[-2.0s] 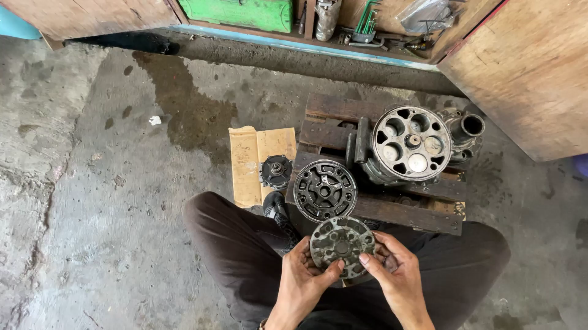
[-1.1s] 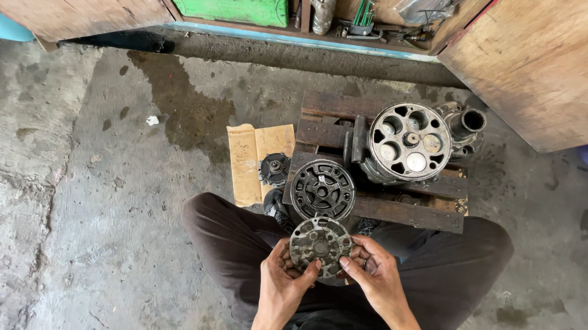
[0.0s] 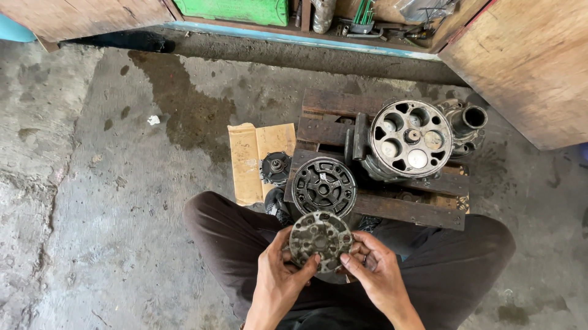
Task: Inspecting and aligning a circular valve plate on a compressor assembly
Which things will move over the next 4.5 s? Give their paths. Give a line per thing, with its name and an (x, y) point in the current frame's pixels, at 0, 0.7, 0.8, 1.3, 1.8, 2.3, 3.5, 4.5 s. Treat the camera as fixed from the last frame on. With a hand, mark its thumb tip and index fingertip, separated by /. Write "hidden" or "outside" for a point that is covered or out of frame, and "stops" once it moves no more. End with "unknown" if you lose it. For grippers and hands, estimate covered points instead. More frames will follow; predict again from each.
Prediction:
round perforated metal valve plate: (320, 242) (323, 217) (324, 217) (327, 217) (324, 216) (322, 217) (325, 194) (319, 216)
left hand: (317, 262)/(304, 230) (321, 237)/(306, 207) (322, 237)/(306, 207) (325, 236)/(305, 203) (325, 235)/(300, 203) (329, 234)/(305, 213) (323, 222)/(290, 195) (319, 251)/(285, 204)
right hand: (340, 260)/(339, 240) (354, 238)/(351, 217) (355, 239)/(352, 216) (354, 238)/(353, 219) (353, 237)/(354, 213) (352, 236)/(357, 210) (342, 213)/(354, 178) (337, 233)/(348, 203)

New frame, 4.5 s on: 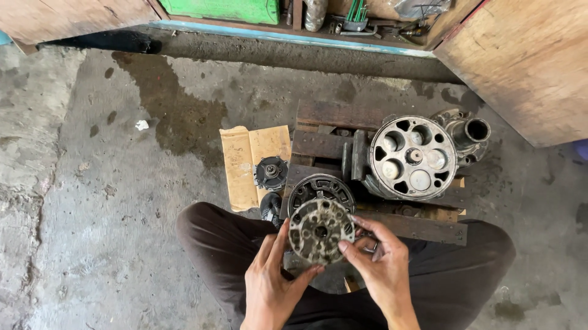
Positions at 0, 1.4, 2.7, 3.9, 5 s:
round perforated metal valve plate: (321, 232) (345, 248) (331, 215) (333, 238) (339, 240)
left hand: (322, 269)/(285, 220) (321, 261)/(319, 254) (307, 241)/(308, 234) (321, 268)/(324, 258) (312, 251)/(312, 244)
right hand: (340, 249)/(350, 217) (368, 247)/(364, 221) (357, 223)/(360, 198) (355, 236)/(359, 215) (362, 234)/(361, 213)

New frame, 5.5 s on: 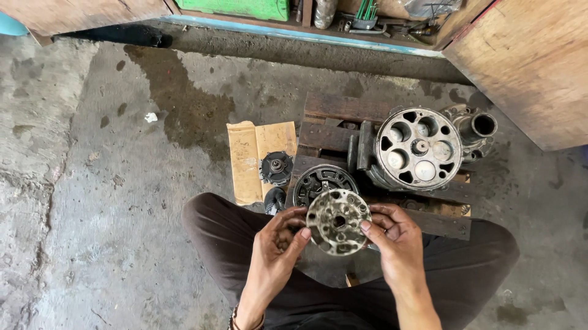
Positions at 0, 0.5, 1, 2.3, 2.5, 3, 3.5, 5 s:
round perforated metal valve plate: (339, 222) (328, 215) (329, 210) (329, 207) (330, 208) (333, 208) (333, 209) (329, 204)
left hand: (311, 234)/(307, 210) (304, 209)/(306, 194) (309, 197)/(312, 181) (312, 196)/(313, 182) (312, 196)/(315, 180) (313, 194)/(313, 180) (315, 197)/(316, 183) (321, 231)/(298, 191)
right hand: (363, 228)/(368, 209) (350, 236)/(358, 224) (349, 235)/(354, 226) (344, 237)/(356, 234) (344, 237)/(358, 235) (346, 238)/(360, 237) (348, 237)/(363, 235) (344, 235)/(360, 231)

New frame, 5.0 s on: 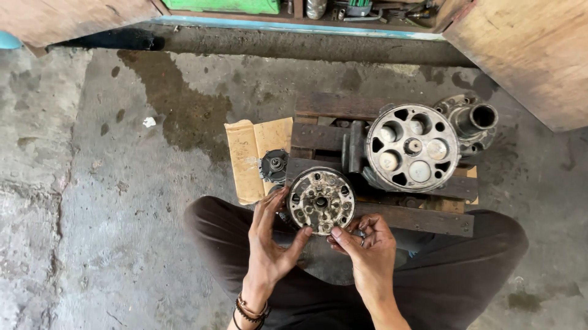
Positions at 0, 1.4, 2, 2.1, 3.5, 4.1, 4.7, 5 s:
left hand: (313, 230)/(287, 190) (308, 232)/(294, 197) (304, 233)/(295, 200) (303, 232)/(296, 199) (303, 238)/(294, 203) (303, 238)/(293, 202) (303, 238)/(296, 201) (306, 236)/(300, 203)
right hand: (338, 232)/(356, 228) (335, 235)/(350, 221) (334, 235)/(351, 222) (334, 234)/(351, 221) (328, 246)/(325, 207) (331, 247)/(330, 209) stops

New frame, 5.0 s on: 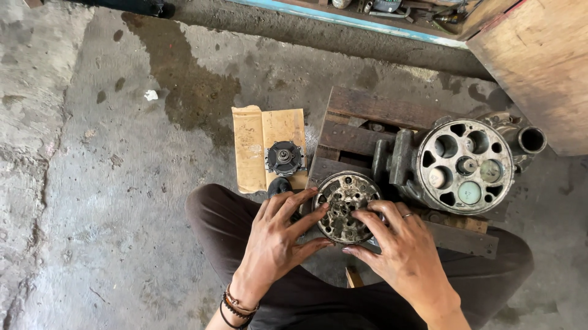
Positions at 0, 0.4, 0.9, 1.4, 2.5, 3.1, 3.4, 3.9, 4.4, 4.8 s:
left hand: (331, 241)/(328, 206) (332, 243)/(332, 210) (329, 243)/(332, 200) (333, 244)/(323, 192) (336, 243)/(325, 201) (334, 238)/(315, 197) (329, 233)/(312, 192) (328, 231)/(317, 190) (322, 229)/(320, 192) (334, 239)/(321, 184)
right hand: (350, 250)/(358, 212) (352, 250)/(358, 208) (342, 248)/(354, 195) (349, 233)/(349, 209) (357, 226)/(359, 210) (391, 238)/(396, 226) (392, 245)/(397, 233) (382, 234)/(386, 222) (371, 230)/(374, 218) (371, 230)/(377, 220)

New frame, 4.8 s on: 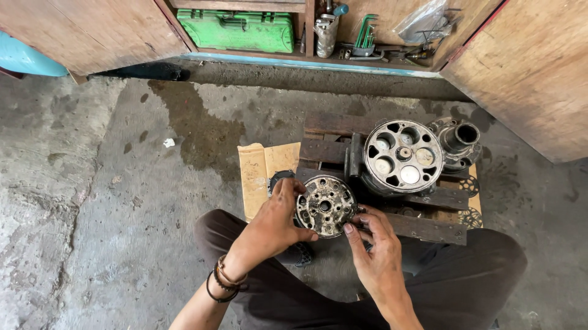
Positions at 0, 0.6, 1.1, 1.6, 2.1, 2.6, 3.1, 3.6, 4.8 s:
left hand: (313, 239)/(300, 191) (309, 199)/(302, 188) (312, 204)/(302, 189) (324, 181)/(305, 186) (323, 185)/(307, 186) (308, 197)/(305, 184) (309, 198)/(307, 183) (308, 198)/(310, 187) (341, 238)/(316, 181)
right hand: (345, 228)/(352, 222) (346, 226)/(356, 219) (351, 227)/(358, 218) (374, 223)/(369, 219) (335, 238)/(367, 211) (338, 242)/(342, 208) (349, 233)/(329, 201) (352, 236)/(332, 199) (356, 235)/(338, 202)

